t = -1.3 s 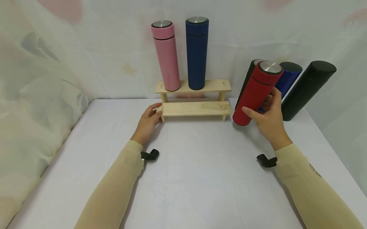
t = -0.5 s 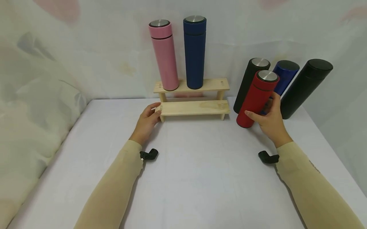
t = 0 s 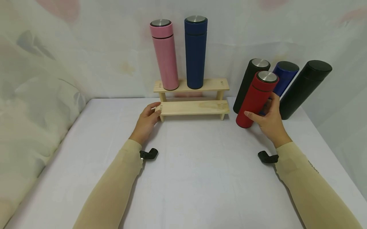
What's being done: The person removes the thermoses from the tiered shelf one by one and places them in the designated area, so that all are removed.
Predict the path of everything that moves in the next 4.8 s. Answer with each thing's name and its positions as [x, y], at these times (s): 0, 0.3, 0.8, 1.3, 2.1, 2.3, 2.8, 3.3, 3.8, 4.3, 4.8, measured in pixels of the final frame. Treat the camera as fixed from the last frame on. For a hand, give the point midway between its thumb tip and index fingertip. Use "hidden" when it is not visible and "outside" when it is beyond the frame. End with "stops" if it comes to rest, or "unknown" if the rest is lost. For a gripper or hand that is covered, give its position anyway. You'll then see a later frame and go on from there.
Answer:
right hand: [253, 100] [253, 98] [261, 94] [271, 88] [285, 83] [286, 82] [268, 83] [232, 72] [209, 69] [198, 58] [192, 48]

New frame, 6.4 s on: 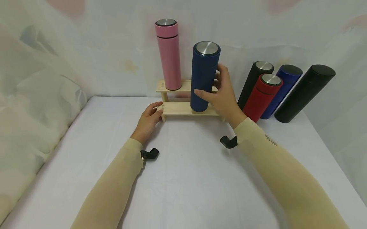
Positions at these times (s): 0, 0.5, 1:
navy blue thermos with silver top: [204, 77] [210, 91] [232, 98]
right hand: [200, 75] [204, 90] [226, 98]

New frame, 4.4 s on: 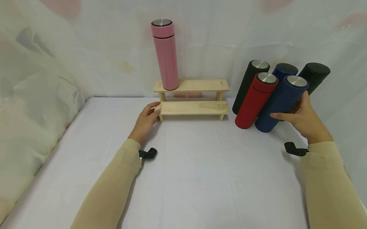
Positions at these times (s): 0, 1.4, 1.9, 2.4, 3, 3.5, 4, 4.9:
right hand: [278, 99] [302, 90] [317, 83] [325, 76] [300, 83] [264, 92] [226, 102] [193, 75]

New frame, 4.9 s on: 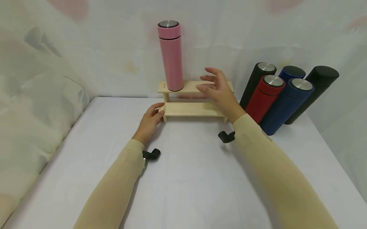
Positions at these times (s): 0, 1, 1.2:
right hand: [198, 76] [171, 59] unknown

